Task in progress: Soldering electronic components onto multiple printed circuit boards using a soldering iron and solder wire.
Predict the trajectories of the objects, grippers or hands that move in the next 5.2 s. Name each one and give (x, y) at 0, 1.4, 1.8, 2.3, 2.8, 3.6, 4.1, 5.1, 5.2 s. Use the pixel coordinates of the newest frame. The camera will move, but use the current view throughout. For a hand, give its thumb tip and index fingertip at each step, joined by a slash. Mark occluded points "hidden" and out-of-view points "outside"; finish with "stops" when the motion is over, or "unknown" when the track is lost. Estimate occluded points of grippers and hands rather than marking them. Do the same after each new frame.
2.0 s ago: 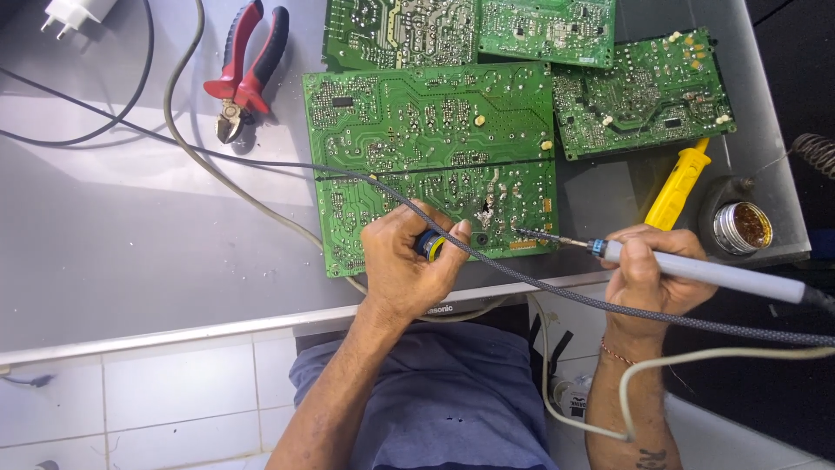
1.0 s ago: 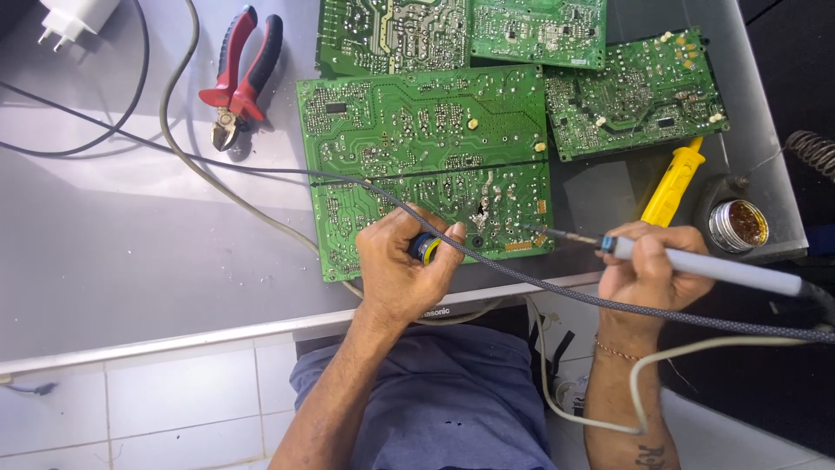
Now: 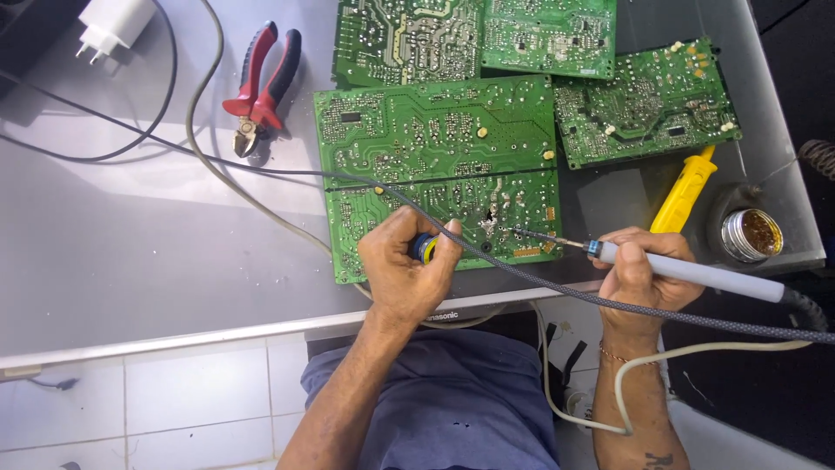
grey-handled soldering iron: (659, 264) (690, 263) (674, 263) (670, 262) (671, 262) (669, 261) (669, 262) (674, 262) (678, 263)
blue and yellow solder wire spool: (423, 248) (443, 251) stops
left hand: (455, 225)/(435, 249) (478, 231)/(460, 249) (473, 229)/(458, 250) (472, 228)/(456, 250) (472, 228)/(452, 252) stops
right hand: (626, 248)/(629, 250) (653, 241)/(650, 250) (636, 242)/(637, 248) (630, 243)/(631, 244) (633, 244)/(634, 247) (632, 243)/(632, 245) (631, 244)/(633, 247) (637, 243)/(639, 245) (643, 243)/(645, 247)

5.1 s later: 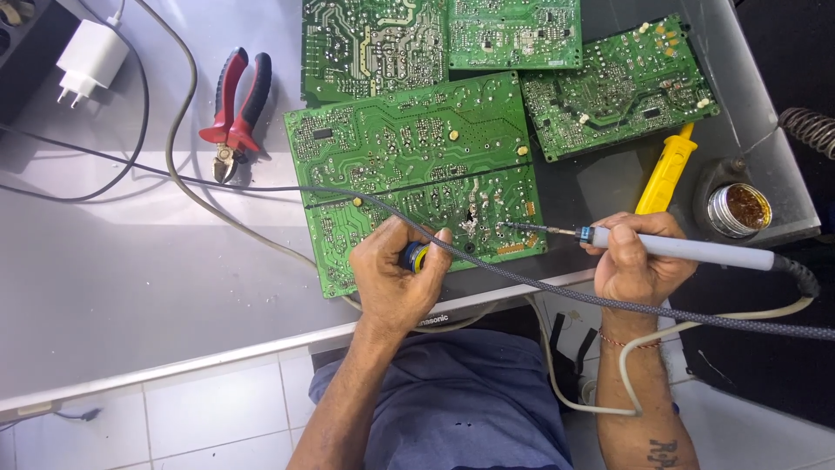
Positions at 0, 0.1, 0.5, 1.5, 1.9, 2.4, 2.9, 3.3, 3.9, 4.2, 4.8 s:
left hand: (446, 231)/(426, 258) (447, 231)/(427, 258) (450, 233)/(435, 255) (449, 232)/(428, 257) (448, 232)/(426, 258) (447, 229)/(438, 247) stops

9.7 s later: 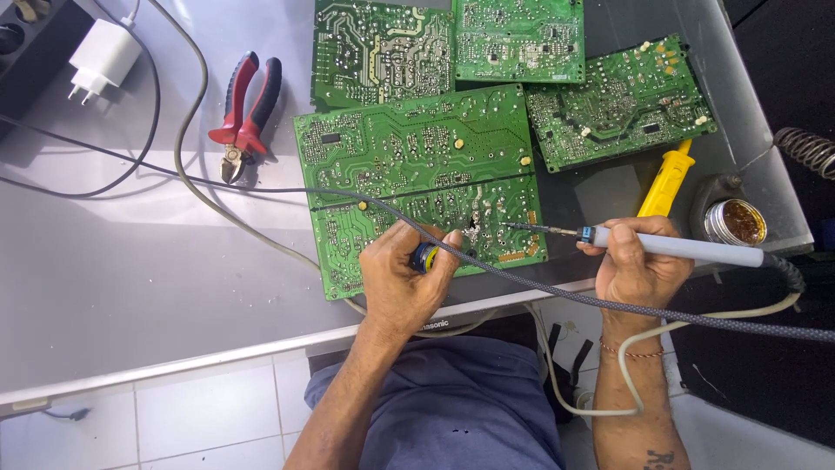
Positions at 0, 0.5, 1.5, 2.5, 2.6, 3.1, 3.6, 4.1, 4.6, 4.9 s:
grey-handled soldering iron: (652, 244) (650, 245) (670, 252) (682, 250) (681, 249) (667, 248) stops
blue and yellow solder wire spool: (424, 257) (423, 258) (427, 261) (452, 234) (451, 240) (445, 237) stops
left hand: (455, 235)/(443, 250) (456, 234)/(444, 249) (461, 239)/(450, 252) (483, 212)/(471, 228) (480, 223)/(467, 240) (476, 219)/(463, 237) stops
right hand: (621, 228)/(616, 233) (615, 228)/(610, 231) (634, 234)/(633, 238) (650, 233)/(647, 237) (649, 234)/(646, 237) (631, 232)/(633, 235) stops

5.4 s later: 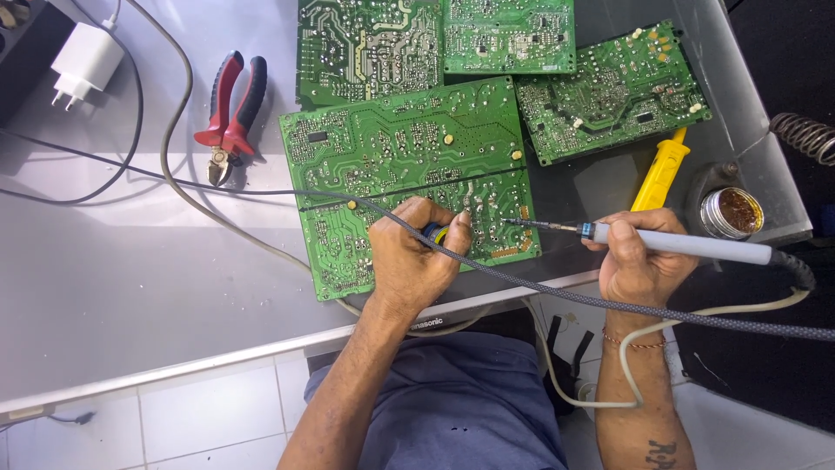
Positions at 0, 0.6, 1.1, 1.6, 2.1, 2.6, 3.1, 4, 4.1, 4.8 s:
right hand: (617, 226)/(619, 227) (617, 225)/(621, 228) (616, 226)/(619, 228) (619, 225)/(620, 224) (630, 222)/(625, 224) (612, 223)/(610, 218) stops

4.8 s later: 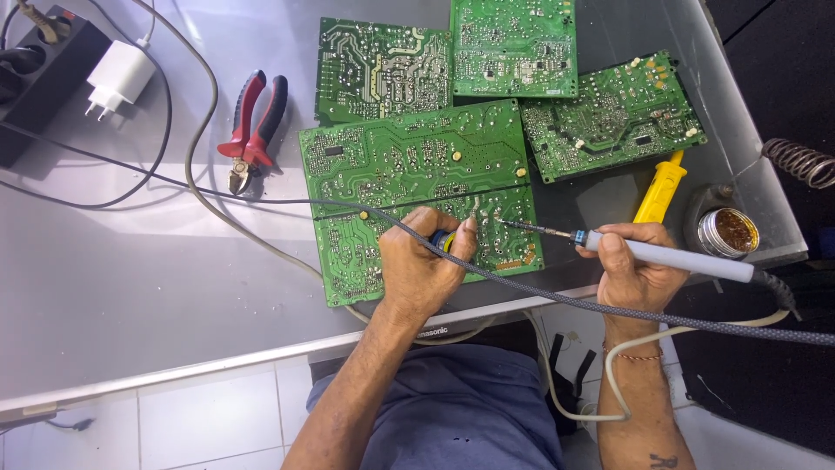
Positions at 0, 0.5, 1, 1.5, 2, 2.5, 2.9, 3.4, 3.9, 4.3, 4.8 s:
grey-handled soldering iron: (643, 252) (644, 252) (657, 255) (666, 259) (659, 258) (665, 261) (662, 260) stops
blue and yellow solder wire spool: (444, 242) (442, 241) (445, 245) (457, 254) (460, 252) stops
left hand: (471, 220)/(458, 239) (468, 219)/(456, 239) (470, 224)/(460, 240) (490, 235)/(473, 247) (494, 236)/(478, 245) stops
right hand: (608, 236)/(608, 232) (609, 236)/(610, 231) (625, 238)/(628, 239) (632, 242)/(629, 245) (623, 238)/(622, 243) (631, 241)/(628, 243) (627, 242)/(625, 244) stops

